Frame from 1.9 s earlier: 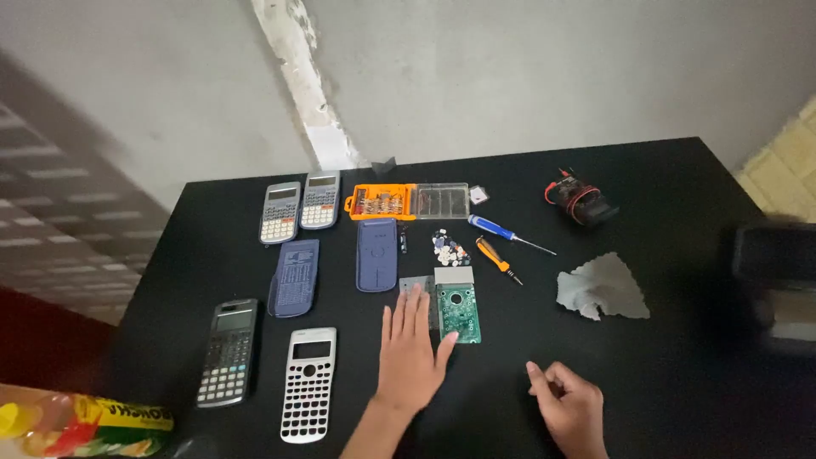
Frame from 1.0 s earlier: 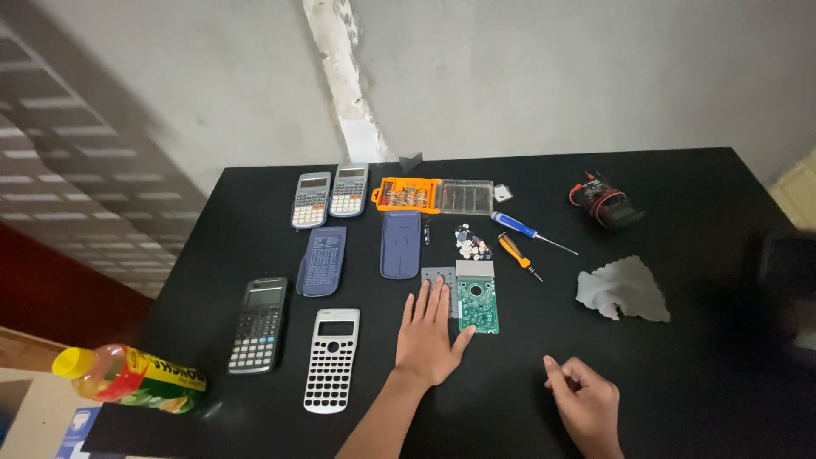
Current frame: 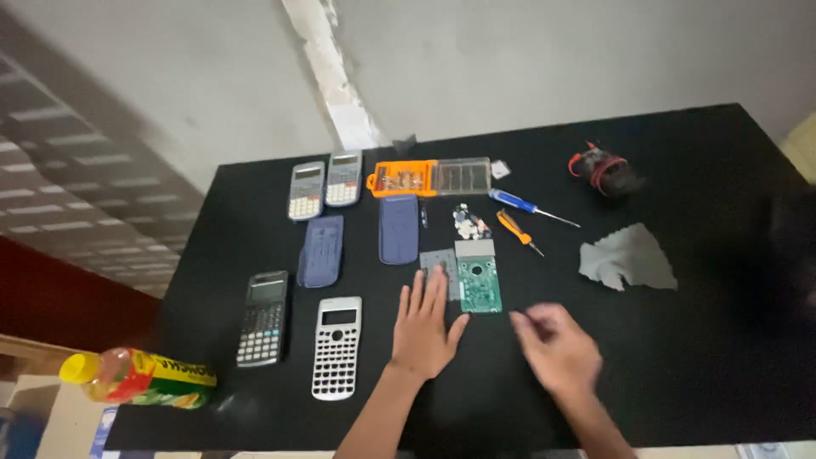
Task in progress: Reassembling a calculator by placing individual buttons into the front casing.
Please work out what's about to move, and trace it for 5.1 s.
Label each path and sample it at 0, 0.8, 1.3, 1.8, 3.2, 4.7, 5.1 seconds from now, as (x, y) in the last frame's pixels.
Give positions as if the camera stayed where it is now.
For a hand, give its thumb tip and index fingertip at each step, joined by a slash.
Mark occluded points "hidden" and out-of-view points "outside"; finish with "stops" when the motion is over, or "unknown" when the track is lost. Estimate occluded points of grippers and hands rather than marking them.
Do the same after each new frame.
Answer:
silver calculator front casing: (337, 348) (338, 352) (442, 359) (494, 352) (487, 350) (487, 350) (487, 341)
green circuit board with display: (478, 277) (475, 282) (558, 300) (560, 300) (559, 296) (542, 272) (542, 272)
gray rubber keypad membrane: (440, 273) (440, 273) (440, 273) (440, 273) (436, 271) (393, 295) (400, 298)
left hand: (467, 316)/(444, 273) (357, 382)/(324, 356) (407, 378)/(437, 371) (482, 365)/(472, 397) (414, 285)/(420, 284) (406, 315)/(402, 312) (467, 290)/(467, 272)
right hand: (517, 318)/(527, 319) (460, 310)/(490, 272) (542, 326)/(580, 290) (496, 375)/(499, 346) (545, 329)/(562, 297) (477, 234)/(475, 219) (466, 220)/(457, 210)

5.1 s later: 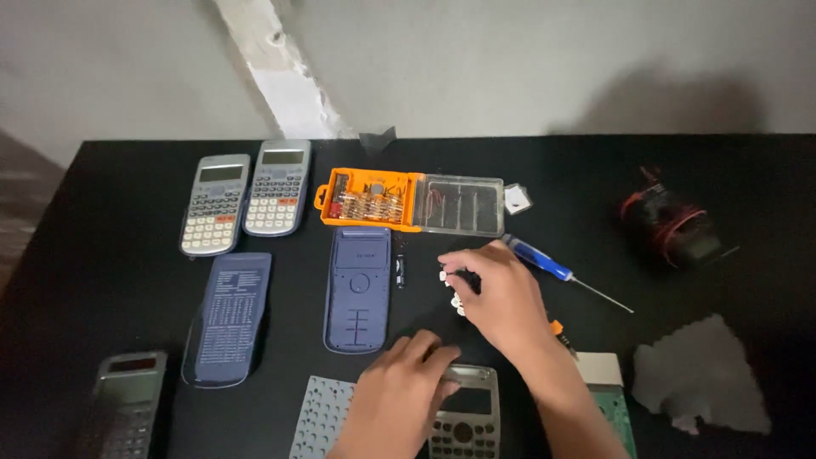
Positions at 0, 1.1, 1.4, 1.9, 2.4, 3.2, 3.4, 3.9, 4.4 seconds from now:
silver calculator front casing: (464, 427) (448, 422) (448, 424) (446, 423) (439, 416) (438, 374) stops
round blue navigation button: (459, 301) (459, 354) (439, 400) stops
white calculator button: hidden hidden hidden hidden hidden hidden hidden (475, 327) (499, 290)
left hand: (448, 391)/(451, 363) (414, 356)/(415, 340) (401, 348)/(411, 340) (403, 347)/(411, 343) (413, 355)/(412, 347) (429, 316)/(441, 330) (431, 315)/(439, 332) (450, 310)/(441, 317) (456, 318)/(454, 316)
right hand: (455, 279)/(443, 263) (454, 376)/(440, 339) (437, 418)/(424, 393) (440, 421)/(425, 389) (474, 340)/(469, 326) (470, 335)/(465, 313) (469, 335)/(462, 311) (471, 326)/(469, 313) (505, 287)/(502, 267)

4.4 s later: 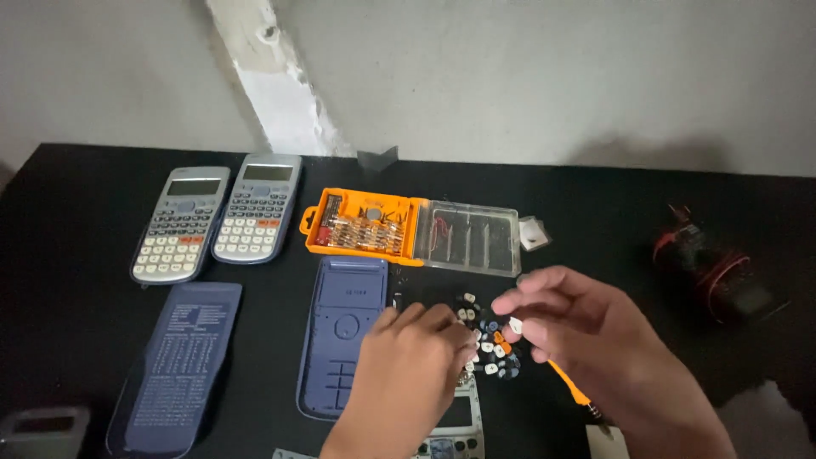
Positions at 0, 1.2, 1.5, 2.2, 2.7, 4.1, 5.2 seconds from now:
white calculator button: (515, 325) hidden hidden hidden hidden hidden outside
white calculator button: hidden hidden hidden hidden hidden (473, 325) (478, 346)
left hand: (464, 354)/(462, 352) (457, 352)/(460, 357) (456, 346)/(459, 351) (458, 341)/(463, 327) (457, 337)/(466, 326) (478, 326)/(484, 318) (481, 350)/(490, 285)
right hand: (523, 322)/(518, 298) outside outside outside outside outside (490, 338)/(489, 315)

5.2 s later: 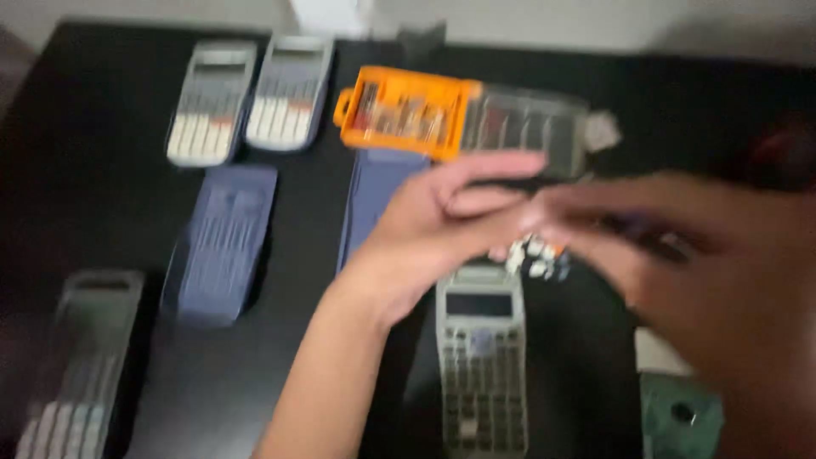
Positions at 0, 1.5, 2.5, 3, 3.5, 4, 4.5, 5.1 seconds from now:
white calculator button: (533, 214) (481, 449) hidden hidden (468, 442) stops
white calculator button: hidden hidden (549, 238) (563, 282) (555, 305) (585, 305) (483, 407) (484, 410)
left hand: (534, 223)/(544, 165) (492, 228)/(481, 261) (540, 241)/(568, 212) (556, 289)/(583, 241) (550, 318)/(578, 264) (549, 302)/(579, 254) (519, 235)/(521, 218) (504, 240)/(520, 229)
right hand: (544, 213)/(545, 188) (482, 457)/(470, 436) (494, 423)/(490, 411) (560, 304)/(583, 258) (570, 305)/(564, 304) (585, 312)/(595, 295) (490, 417)/(464, 392) (489, 424)/(462, 405)

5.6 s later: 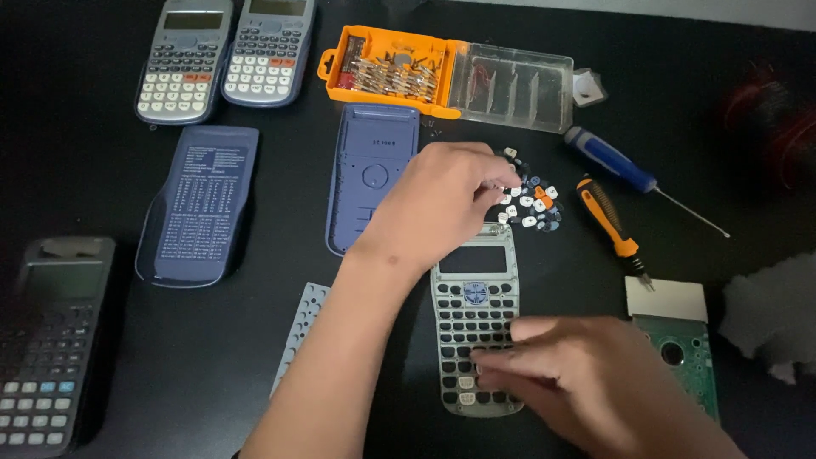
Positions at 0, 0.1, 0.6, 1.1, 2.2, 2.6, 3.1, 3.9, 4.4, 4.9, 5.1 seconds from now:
white calculator button: hidden hidden hidden hidden hidden (559, 180) (601, 227) (568, 275) (503, 374) stops
left hand: (494, 189)/(517, 186) (494, 188)/(518, 189) (499, 185)/(521, 182) (501, 186)/(523, 182) (514, 190)/(521, 176) (543, 203)/(560, 178) (583, 238)/(595, 204) (510, 218)/(512, 200) (502, 211)/(503, 209) stops
right hand: (486, 378)/(462, 370) (483, 384)/(462, 378) (487, 390)/(485, 407) (487, 381)/(461, 361) (486, 409)/(461, 386) (511, 316)/(500, 317) (482, 266)/(467, 263) (516, 342)/(497, 337) (506, 382)/(486, 380) (504, 379)/(476, 369) (506, 377)/(487, 372)

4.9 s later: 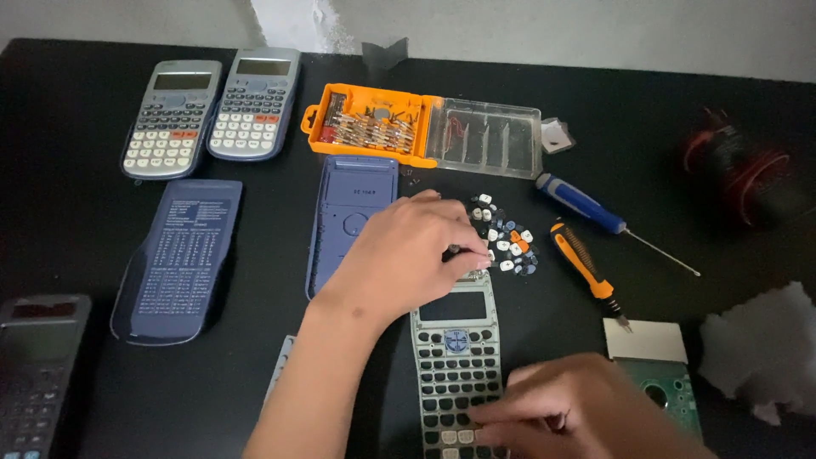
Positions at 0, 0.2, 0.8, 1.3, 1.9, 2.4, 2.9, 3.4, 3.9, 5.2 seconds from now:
white ×10ˣ calculator button: hidden hidden hidden (490, 256) (549, 307) (557, 303) (555, 305) (554, 339) hidden hidden
left hand: (483, 260)/(482, 258) (483, 260)/(482, 257) (462, 255)/(486, 253) (484, 254)/(489, 257) (545, 315)/(559, 301) (542, 302)/(558, 290) (545, 306)/(558, 294) (529, 281)/(534, 268) (475, 253)/(483, 253) (480, 263)/(482, 262)
right hand: (487, 435)/(460, 424) (490, 432)/(471, 426) (503, 371)/(494, 363) (523, 313)/(526, 296) (534, 310)/(556, 285) (553, 308)/(566, 295) (550, 310)/(564, 292) (551, 356)/(556, 332) outside (497, 403)/(490, 403)

